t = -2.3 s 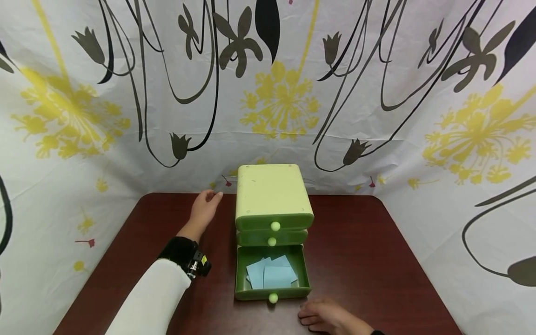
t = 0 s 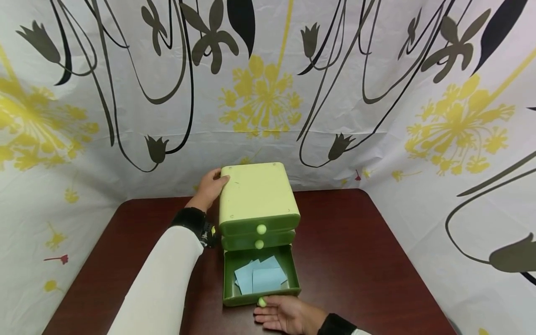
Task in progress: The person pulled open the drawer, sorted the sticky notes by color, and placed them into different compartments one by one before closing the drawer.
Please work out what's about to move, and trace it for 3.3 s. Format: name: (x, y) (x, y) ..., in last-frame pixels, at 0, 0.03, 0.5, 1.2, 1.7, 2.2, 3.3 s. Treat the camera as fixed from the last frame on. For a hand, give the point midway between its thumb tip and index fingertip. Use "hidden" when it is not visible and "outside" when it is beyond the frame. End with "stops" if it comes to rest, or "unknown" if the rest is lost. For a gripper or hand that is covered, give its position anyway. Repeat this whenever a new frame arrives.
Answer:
green plastic drawer with sticky notes: (261, 283) (261, 282) (262, 277) (258, 265) (258, 259) (257, 256) (257, 255)
right hand: (262, 304) (262, 304) (264, 295) (259, 277) (259, 268) (259, 262) (258, 261)

